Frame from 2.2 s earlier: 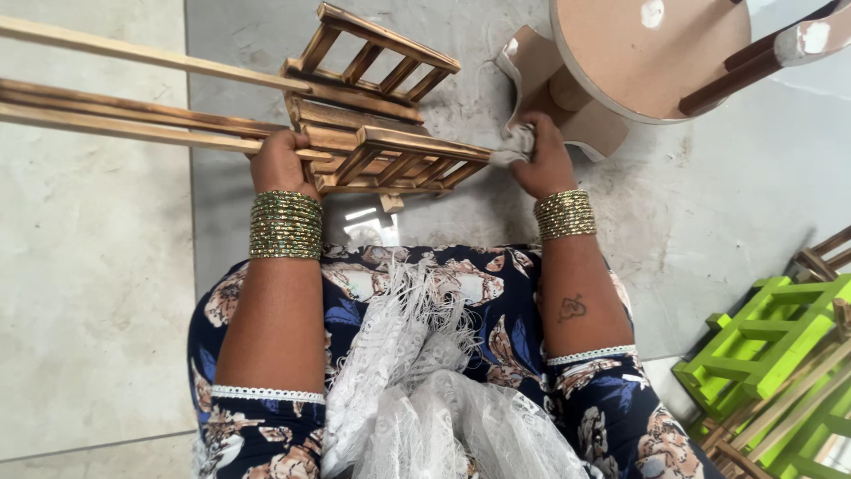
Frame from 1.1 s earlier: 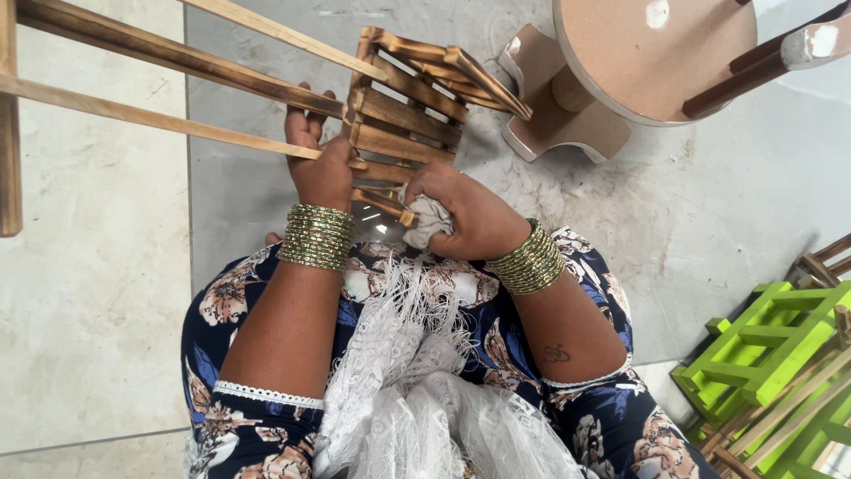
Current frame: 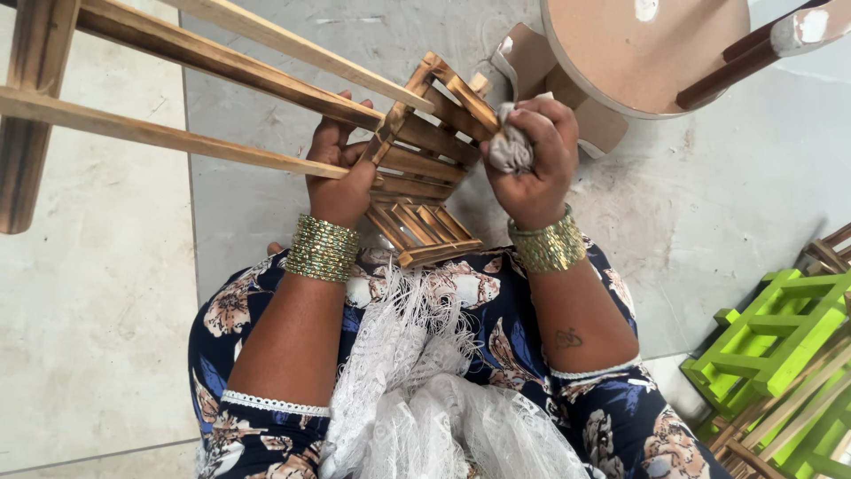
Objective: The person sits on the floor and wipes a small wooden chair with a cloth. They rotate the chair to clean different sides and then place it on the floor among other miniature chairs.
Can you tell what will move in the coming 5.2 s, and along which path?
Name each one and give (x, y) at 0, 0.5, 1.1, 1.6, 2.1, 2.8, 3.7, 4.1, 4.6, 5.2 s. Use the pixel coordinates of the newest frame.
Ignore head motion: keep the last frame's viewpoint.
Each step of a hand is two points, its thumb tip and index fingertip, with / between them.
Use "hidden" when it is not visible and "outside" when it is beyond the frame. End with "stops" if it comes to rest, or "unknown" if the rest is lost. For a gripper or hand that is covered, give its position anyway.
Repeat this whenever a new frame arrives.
small slatted wooden cart-like chair with long poles: (399, 130) (389, 116) (374, 117) (387, 125) (382, 118) (386, 120) (376, 113) stops
grey wiping cloth: (511, 146) (518, 131) (492, 177) (427, 143) (463, 144) (412, 151) (391, 162) (459, 162) (386, 158) (444, 167)
left hand: (374, 152)/(343, 97) (362, 145)/(326, 91) (344, 148)/(308, 93) (372, 144)/(338, 93) (354, 148)/(320, 90) (384, 154)/(354, 101) (368, 153)/(339, 91) (354, 146)/(316, 91) (359, 152)/(328, 92) (348, 152)/(310, 93)
right hand: (484, 141)/(513, 116) (506, 128)/(526, 110) (480, 172)/(500, 143) (425, 164)/(427, 122) (453, 151)/(470, 115) (410, 176)/(413, 132) (390, 195)/(385, 161) (450, 164)/(458, 146) (390, 191)/(401, 164) (455, 177)/(453, 152)

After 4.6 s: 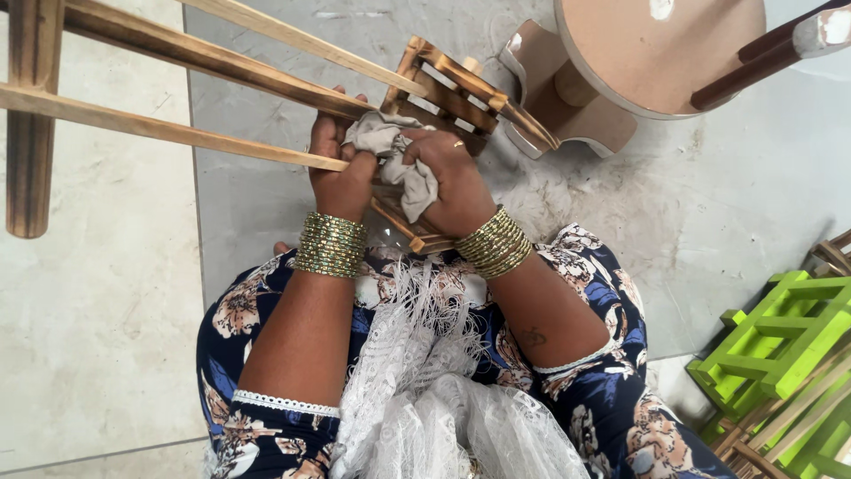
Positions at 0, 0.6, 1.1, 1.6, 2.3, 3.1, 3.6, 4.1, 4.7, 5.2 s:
small slatted wooden cart-like chair with long poles: (386, 112) (381, 114) (384, 119) (409, 119) (399, 119) (391, 121) (379, 117) (368, 104) (329, 116) (343, 115)
grey wiping cloth: (395, 157) (451, 165) (411, 185) (462, 181) (437, 189) (505, 105) (532, 127) (493, 155) (445, 182) (465, 164)
left hand: (366, 150)/(335, 89) (355, 150)/(317, 90) (362, 144)/(325, 92) (391, 146)/(361, 93) (383, 145)/(350, 92) (360, 156)/(331, 94) (339, 138)/(305, 117) (341, 127)/(240, 107) (233, 132)/(246, 118) (278, 155)/(235, 124)
right hand: (399, 190)/(410, 163) (461, 175)/(460, 150) (413, 204)/(419, 190) (471, 185)/(479, 169) (451, 207)/(442, 188) (507, 139)/(519, 106) (504, 160)/(518, 135) (479, 173)/(489, 157) (427, 224)/(426, 217) (437, 170)/(464, 125)

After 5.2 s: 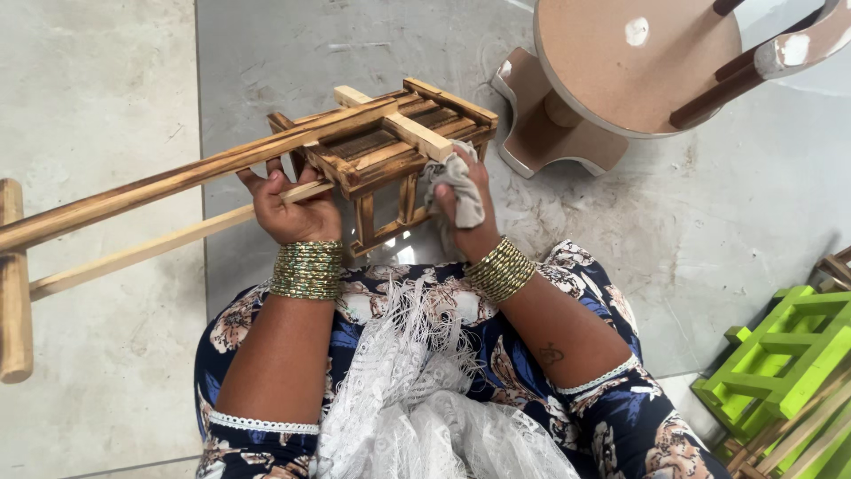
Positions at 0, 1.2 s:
grey wiping cloth: (456, 184) (428, 166)
left hand: (278, 178)/(239, 150) (358, 163)/(338, 138)
right hand: (429, 190)/(454, 147) (418, 206)/(424, 169)

